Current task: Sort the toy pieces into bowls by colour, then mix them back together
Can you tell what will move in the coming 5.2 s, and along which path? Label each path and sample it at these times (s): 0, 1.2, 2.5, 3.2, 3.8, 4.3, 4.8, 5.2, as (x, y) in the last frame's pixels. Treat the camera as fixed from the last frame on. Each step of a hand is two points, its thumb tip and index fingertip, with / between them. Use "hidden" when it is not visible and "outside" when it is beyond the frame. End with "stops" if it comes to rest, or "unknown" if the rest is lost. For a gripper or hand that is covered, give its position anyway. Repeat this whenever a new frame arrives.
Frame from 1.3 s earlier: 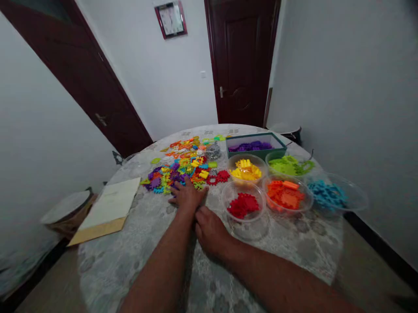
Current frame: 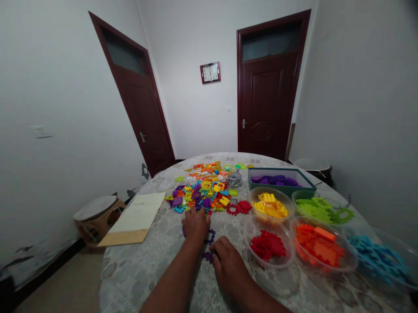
small purple gear piece: (208, 256) (211, 255) (218, 240) (225, 225) hidden hidden hidden hidden
purple ridged block: hidden hidden hidden (203, 214) (209, 215) (216, 219) (262, 177) hidden
purple ridged block: hidden hidden hidden (198, 226) (205, 228) (211, 232) stops
purple ridged block: hidden hidden hidden (198, 237) (205, 240) (208, 244) stops
lime green gear piece: hidden (198, 240) (185, 224) (191, 229) (199, 233) (203, 234) (202, 230) (204, 230)
left hand: (207, 216)/(204, 211) (204, 254)/(202, 227) (195, 222)/(192, 214) (196, 215)/(200, 207) (202, 216)/(209, 209) (209, 219)/(216, 212) (204, 215)/(213, 213) (205, 216)/(210, 216)
right hand: (218, 258)/(209, 256) (216, 257)/(210, 256) (224, 242)/(218, 231) (233, 229)/(227, 222) (244, 190)/(242, 189) (221, 215)/(219, 215) (253, 173)/(256, 171) (207, 241)/(204, 225)

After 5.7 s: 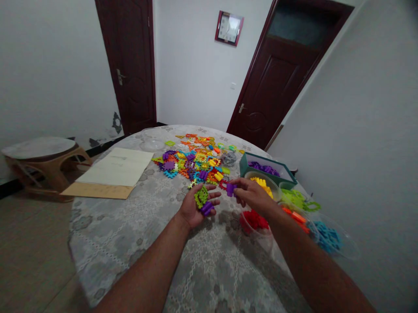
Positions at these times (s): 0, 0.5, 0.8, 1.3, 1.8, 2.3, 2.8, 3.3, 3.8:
purple ridged block: (231, 189) (258, 162) hidden hidden hidden hidden hidden hidden hidden
purple ridged block: (206, 209) (207, 211) (209, 217) (209, 214) (208, 210) (212, 213) (213, 212) (217, 206) (220, 199)
lime green gear piece: (201, 197) (204, 199) (207, 206) (255, 183) (296, 193) hidden hidden hidden hidden
lime green frame piece: hidden hidden hidden (209, 201) (214, 197) (221, 202) (257, 186) (292, 193) hidden
left hand: (205, 185)/(215, 187) (210, 186)/(219, 189) (216, 194)/(219, 196) (215, 188)/(217, 198) (216, 198)/(214, 195) (222, 194)/(222, 198) (218, 204)/(221, 195) (217, 208)/(219, 190) (219, 200)/(217, 189)
right hand: (236, 193)/(229, 186) (258, 168)/(255, 162) (217, 202)/(210, 189) (262, 187)/(260, 182) (304, 182)/(299, 182) (230, 205)/(230, 194) (261, 193)/(261, 186) (297, 185)/(299, 186) (298, 184)/(299, 181)

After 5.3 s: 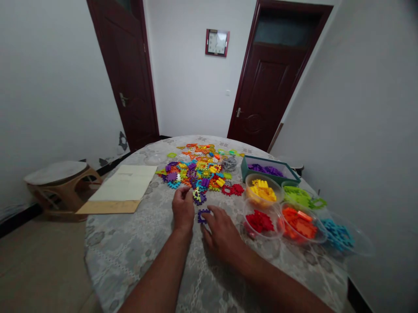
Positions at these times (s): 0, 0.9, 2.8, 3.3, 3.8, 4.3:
right hand: (208, 228)/(202, 215) (207, 225)/(207, 210) (202, 241)/(195, 228) (202, 241)/(195, 227) (202, 235)/(195, 226) (203, 230)/(202, 229)

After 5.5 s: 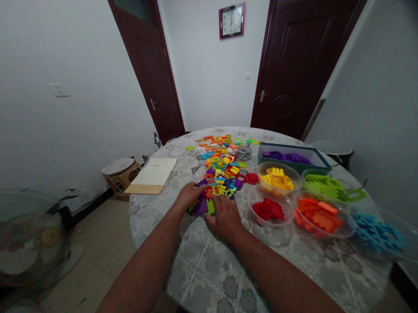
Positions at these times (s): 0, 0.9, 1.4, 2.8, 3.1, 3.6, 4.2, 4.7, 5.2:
solid lime green piece: (210, 207) (213, 205) (214, 208) (213, 182) (215, 188) (219, 188) (273, 175) (311, 183) hidden
large solid purple gear: (201, 207) (201, 206) (201, 207) (209, 192) (210, 196) (214, 199) (213, 201) (214, 202) (218, 210)
red gear piece: hidden hidden hidden (209, 174) (211, 177) (214, 179) (217, 181) (221, 184) (234, 194)
solid orange gear piece: hidden hidden hidden hidden hidden hidden (219, 193) (220, 196) (225, 203)
left hand: (206, 185)/(200, 188) (212, 189)/(211, 187) (215, 191)/(215, 189) (212, 178)/(210, 178) (214, 182)/(210, 182) (218, 182)/(217, 182) (218, 183)/(217, 186) (221, 185)/(218, 188) (227, 191)/(229, 193)
right hand: (206, 214)/(211, 197) (210, 212)/(213, 196) (210, 212)/(212, 197) (223, 195)/(222, 183) (217, 196)/(213, 186) (222, 196)/(221, 183) (280, 181)/(278, 176) (310, 178)/(305, 172) (243, 193)/(238, 189)

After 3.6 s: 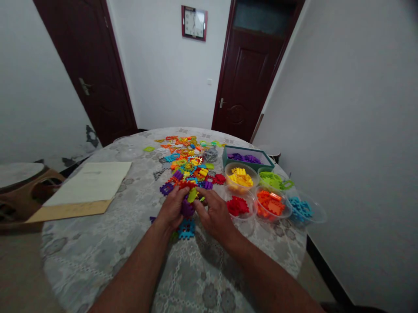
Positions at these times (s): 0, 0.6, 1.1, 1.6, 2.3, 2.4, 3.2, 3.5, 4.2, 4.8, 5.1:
solid lime green piece: (193, 195) (242, 176) (267, 180) hidden hidden hidden hidden hidden hidden hidden hidden
large solid purple gear: (187, 208) (186, 211) (187, 211) (193, 219) (195, 230) (194, 233) (195, 216) (195, 214) (248, 158) hidden hidden
red gear piece: (186, 185) (189, 187) (194, 190) (209, 199) (220, 204) (218, 205) (234, 204) (234, 204) hidden hidden hidden
purple ridged block: hidden hidden hidden hidden hidden hidden (197, 202) (194, 202) (199, 192) (208, 198) (234, 160)
solid orange gear piece: hidden (193, 200) (194, 202) (202, 209) (206, 221) (205, 226) (201, 210) (199, 206) (200, 205) (199, 216) (198, 206)
left hand: (191, 188)/(190, 188) (190, 189)/(189, 192) (194, 191)/(191, 195) (202, 196)/(203, 198) (212, 208)/(212, 210) (214, 211)/(213, 211) (201, 192)/(202, 198) (199, 193)/(198, 196) (201, 198)/(202, 191) (207, 203)/(208, 198) (196, 210)/(201, 192)
right hand: (197, 203)/(195, 189) (248, 181)/(245, 177) (267, 176)/(263, 172) (218, 197)/(212, 193) (214, 204)/(211, 198) (211, 206)/(207, 202) (199, 220)/(197, 210) (198, 219)/(197, 218) (246, 161)/(243, 156) (210, 201)/(206, 194) (237, 163)/(235, 159)

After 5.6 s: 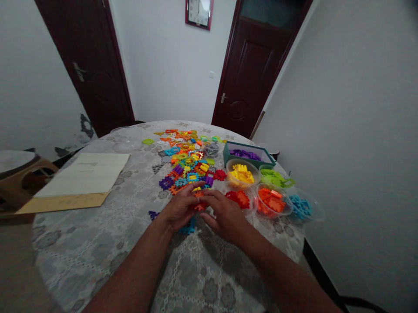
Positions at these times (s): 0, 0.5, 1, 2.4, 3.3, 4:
solid orange gear piece: (201, 201) (216, 186) (238, 194) stops
orange frame piece: (198, 208) (200, 199) (200, 204) (182, 216) stops
lime green frame piece: hidden hidden hidden (166, 232) (167, 228) (173, 221)
left hand: (204, 202)/(205, 183) (200, 195)/(205, 184) (203, 199)/(204, 185) (159, 176)/(157, 172) (168, 237)/(170, 224) (175, 226)/(177, 205)
right hand: (201, 214)/(197, 200) (228, 188)/(223, 188) (285, 189)/(280, 186) (244, 196)/(242, 193) (193, 230)/(191, 215) (186, 228)/(191, 210)

